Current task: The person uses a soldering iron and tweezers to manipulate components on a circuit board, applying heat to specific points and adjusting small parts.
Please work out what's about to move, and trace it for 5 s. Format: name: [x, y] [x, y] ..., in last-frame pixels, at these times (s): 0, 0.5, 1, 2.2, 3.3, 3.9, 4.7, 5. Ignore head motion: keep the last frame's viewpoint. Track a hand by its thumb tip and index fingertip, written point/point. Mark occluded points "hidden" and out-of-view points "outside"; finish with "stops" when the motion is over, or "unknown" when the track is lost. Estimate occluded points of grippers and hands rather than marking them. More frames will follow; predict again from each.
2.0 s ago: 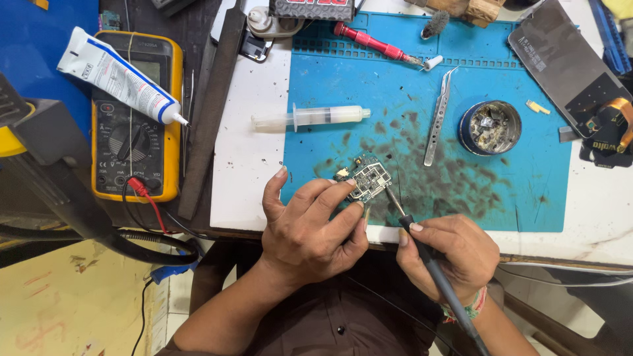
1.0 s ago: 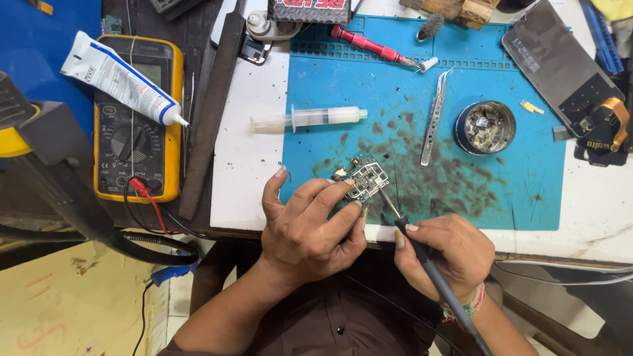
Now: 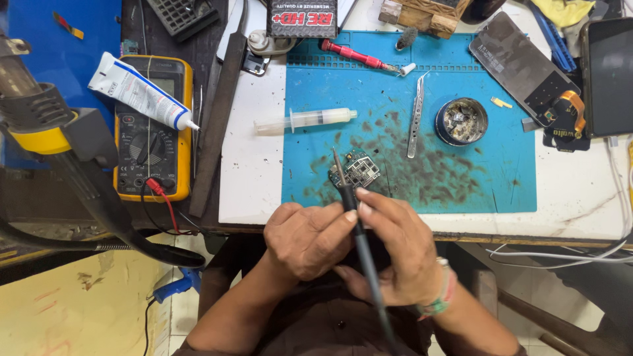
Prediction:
dark gray soldering iron: [363, 247] [330, 227] [327, 233] [340, 220] stops
curved metal tweezers: [415, 117] [424, 97] [446, 167] [410, 227] [407, 228] [407, 227] [406, 228] [415, 220]
left hand: [353, 223]/[350, 211] [342, 216]/[331, 192] [360, 227]/[333, 202] [353, 217]/[357, 200] [355, 214]/[356, 201] [356, 215]/[356, 201] stops
right hand: [344, 263]/[366, 211] [408, 120]/[409, 106] [447, 160]/[447, 133] [397, 214]/[398, 200] [394, 219]/[395, 201] [394, 219]/[396, 200] [395, 217]/[396, 201] [399, 210]/[412, 190]

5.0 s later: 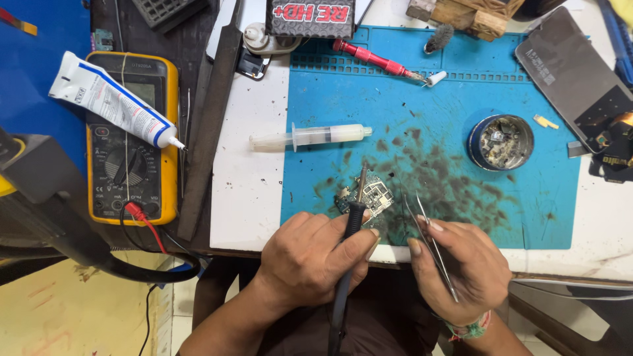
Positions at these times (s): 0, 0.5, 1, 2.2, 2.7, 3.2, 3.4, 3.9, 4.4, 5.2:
dark gray soldering iron: [348, 253] [347, 252] [348, 250] [348, 252] [348, 250] [348, 251] [338, 251] [339, 245] stops
curved metal tweezers: [433, 249] [398, 232] [396, 231] [452, 247] [435, 248] [431, 249] [435, 255] [415, 254] [410, 237] [406, 236]
left hand: [363, 248]/[367, 230] [364, 249]/[368, 231] [365, 250]/[369, 229] [359, 250]/[366, 232] [362, 253]/[368, 230] [360, 250]/[365, 231] [363, 239]/[359, 222] [364, 230]/[350, 208] [361, 234]/[352, 217] [362, 235]/[351, 220]
right hand: [416, 237]/[433, 220] [395, 242]/[397, 234] [393, 243]/[394, 234] [420, 235]/[429, 220] [406, 224]/[415, 222] [403, 225]/[412, 220] [408, 233]/[423, 225] [409, 244]/[421, 239] [406, 242]/[417, 241] [405, 243]/[410, 242]

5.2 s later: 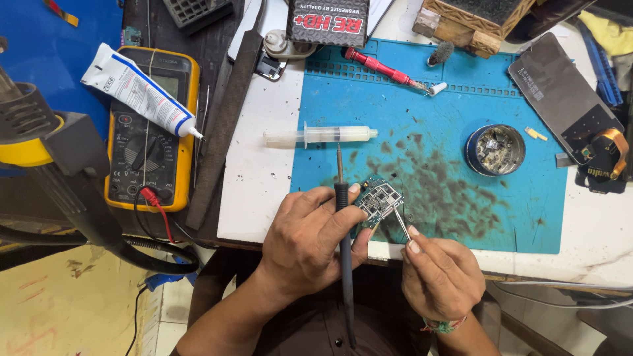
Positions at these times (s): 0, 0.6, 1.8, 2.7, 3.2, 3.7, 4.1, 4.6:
dark gray soldering iron: [345, 237] [344, 238] [345, 239] [344, 238] [349, 243] [403, 292] [472, 315] [460, 286]
curved metal tweezers: [408, 235] [407, 235] [416, 253] [425, 245] [457, 195] stops
small circuit board: [377, 200] [376, 200] [375, 200] [374, 200] [380, 209] [377, 213] [377, 213] [380, 208]
left hand: [368, 228]/[359, 214] [367, 227]/[359, 213] [367, 228]/[358, 214] [362, 224]/[356, 212] [358, 236]/[368, 206] [410, 285]/[438, 251] [427, 310]/[461, 286] [374, 243]/[371, 227]
right hand: [406, 242]/[412, 241] [404, 242]/[409, 236] [406, 244]/[419, 230] [422, 243]/[431, 234] [423, 219]/[473, 194] [382, 302]/[430, 313] [444, 301]/[484, 283] [433, 248]/[451, 239]

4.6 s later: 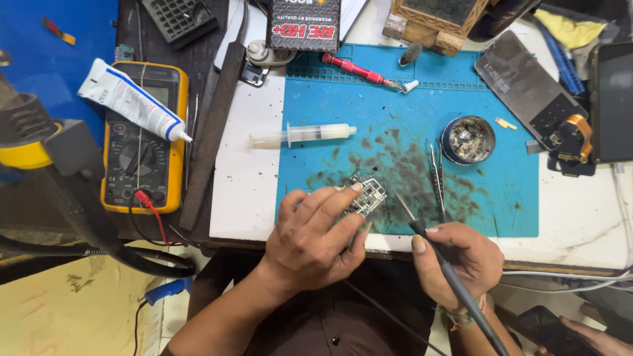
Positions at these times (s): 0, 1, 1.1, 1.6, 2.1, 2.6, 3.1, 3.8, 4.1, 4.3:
dark gray soldering iron: [447, 271] [432, 270] [432, 269] [433, 272] [433, 272] [432, 272] [432, 273] [437, 279] [432, 271] [430, 265]
left hand: [361, 233]/[358, 217] [367, 229]/[361, 215] [367, 229]/[361, 217] [367, 229]/[361, 216] [366, 226]/[360, 214] [365, 225]/[361, 213] [367, 224]/[368, 202] [361, 223]/[370, 182] [359, 217]/[364, 179] [358, 219]/[365, 180]
right hand: [421, 236]/[437, 227] [409, 240]/[417, 237] [408, 238]/[418, 237] [408, 239]/[419, 235] [406, 240]/[416, 235] [406, 240]/[417, 235] [407, 241]/[416, 236] [414, 243]/[425, 240] [406, 240]/[418, 235] [404, 237]/[417, 233]

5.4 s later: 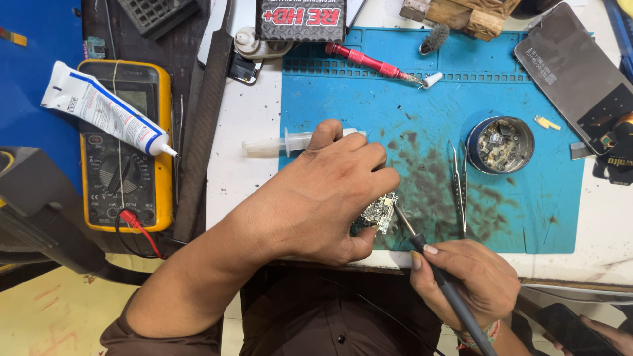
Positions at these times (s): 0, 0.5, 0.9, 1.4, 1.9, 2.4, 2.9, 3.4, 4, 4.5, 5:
dark gray soldering iron: [445, 286] [445, 285] [444, 285] [444, 284] [444, 285] [444, 286] [443, 288] [442, 293] [477, 294] [532, 225] [535, 224]
right hand: [416, 252]/[431, 248] [416, 252]/[431, 247] [416, 251]/[432, 247] [415, 251]/[431, 247] [416, 252]/[431, 247] [416, 251]/[431, 247] [416, 252]/[429, 248] [415, 253]/[427, 250] [449, 254]/[466, 246] [503, 185]/[512, 180] [504, 190]/[513, 187]

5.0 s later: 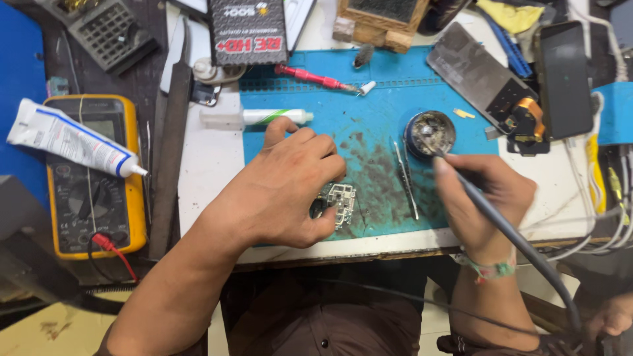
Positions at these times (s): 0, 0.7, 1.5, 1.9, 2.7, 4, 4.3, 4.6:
dark gray soldering iron: [473, 192] [415, 265] [412, 262] [413, 262] [412, 263] [411, 277] stops
right hand: [444, 167]/[451, 165] [384, 238]/[397, 232] [384, 237]/[396, 230] [385, 238]/[396, 230] [385, 239]/[395, 231] [380, 251]/[390, 246] [380, 251]/[390, 247] [384, 249]/[396, 247]

